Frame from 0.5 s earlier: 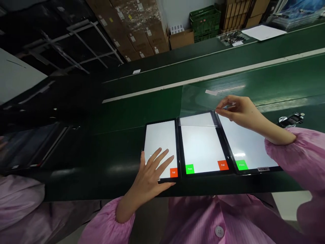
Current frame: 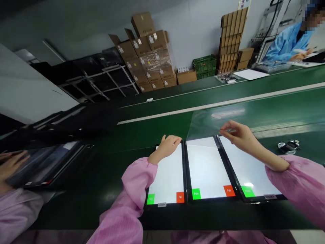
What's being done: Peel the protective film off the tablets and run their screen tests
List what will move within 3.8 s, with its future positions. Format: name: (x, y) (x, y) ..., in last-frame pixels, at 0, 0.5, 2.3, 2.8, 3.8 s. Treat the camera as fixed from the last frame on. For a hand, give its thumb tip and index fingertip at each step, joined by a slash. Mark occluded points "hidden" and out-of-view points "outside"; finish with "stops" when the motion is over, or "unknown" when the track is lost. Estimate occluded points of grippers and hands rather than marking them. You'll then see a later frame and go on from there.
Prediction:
clear protective film: (206, 125) (203, 167) stops
clear protective film: (167, 175) (167, 175) (149, 135) (144, 136) (160, 199)
left hand: (179, 139)/(183, 142) (175, 163)/(175, 159) (132, 130)/(132, 134) (123, 136)/(125, 141) (159, 232)/(166, 238)
right hand: (217, 130)/(221, 133) (214, 175)/(212, 178) (191, 152)/(190, 156) (176, 159)/(175, 157) (169, 224)/(175, 225)

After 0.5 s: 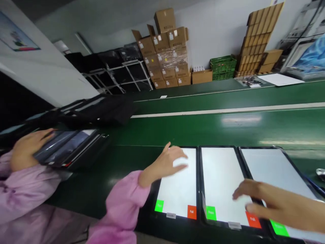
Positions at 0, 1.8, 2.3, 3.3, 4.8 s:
clear protective film: (178, 184) (170, 135) (164, 137) (168, 207) (161, 191)
left hand: (187, 170)/(188, 166) (148, 130)/(148, 133) (139, 135)/(141, 140) outside (138, 176)/(140, 181)
right hand: (239, 198)/(233, 198) (210, 163)/(206, 166) (190, 167)/(188, 163) (179, 242)/outside (184, 220)/(182, 226)

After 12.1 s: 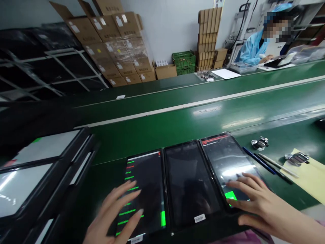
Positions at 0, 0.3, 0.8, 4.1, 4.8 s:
left hand: (145, 202)/(141, 189) (192, 143)/(194, 141) (198, 144)/(194, 144) (168, 204)/(172, 186) (134, 175)/(139, 163)
right hand: (235, 211)/(227, 200) (235, 149)/(228, 143) (232, 129)/(221, 128) unknown

